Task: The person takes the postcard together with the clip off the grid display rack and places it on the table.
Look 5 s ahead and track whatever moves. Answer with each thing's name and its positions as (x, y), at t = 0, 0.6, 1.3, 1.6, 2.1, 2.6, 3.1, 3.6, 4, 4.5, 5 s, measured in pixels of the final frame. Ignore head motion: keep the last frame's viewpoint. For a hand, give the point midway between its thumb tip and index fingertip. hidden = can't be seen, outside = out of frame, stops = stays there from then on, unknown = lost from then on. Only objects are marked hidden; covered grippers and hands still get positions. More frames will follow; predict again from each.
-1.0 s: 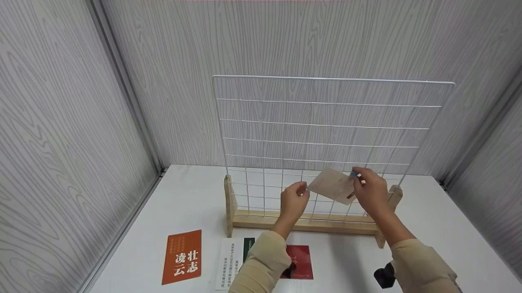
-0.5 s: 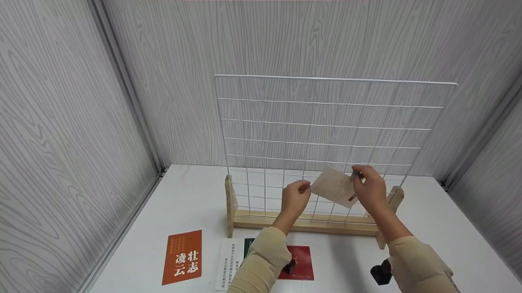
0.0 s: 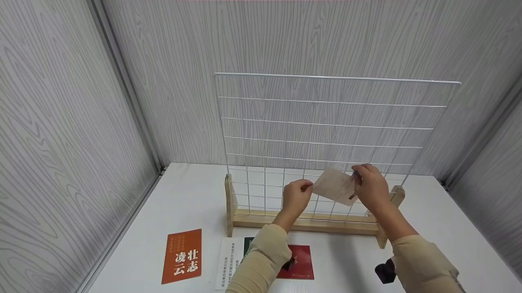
beige postcard with a red stripe: (336, 186) (336, 186) (337, 187) (337, 187) (336, 187) (336, 188) (337, 189) (338, 191) (339, 193) (342, 199) (344, 205)
small wooden clip with blue decoration: (356, 175) hidden hidden hidden hidden hidden hidden (353, 179) (357, 180) (366, 185) (372, 190)
left hand: (309, 182) (310, 183) (310, 184) (310, 184) (309, 183) (309, 183) (309, 184) (310, 186) (310, 188) (309, 194) (311, 201)
right hand: (349, 168) (350, 169) (350, 172) (351, 174) (352, 175) (351, 176) (351, 176) (353, 174) (357, 176) (367, 182) (371, 186)

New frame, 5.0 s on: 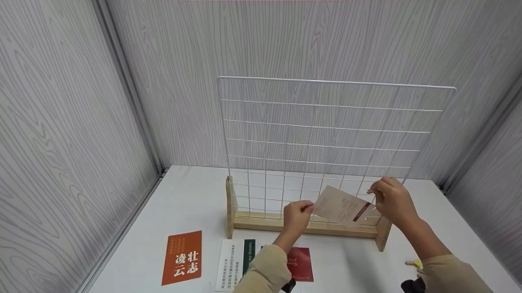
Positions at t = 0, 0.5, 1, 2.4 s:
beige postcard with a red stripe: (343, 206) (343, 212) (342, 217) (343, 237)
small wooden clip with blue decoration: (370, 191) (378, 194) (387, 195) (418, 237)
left hand: (311, 202) (311, 207) (310, 213) (312, 234)
right hand: (370, 188) (377, 191) (387, 191) (416, 228)

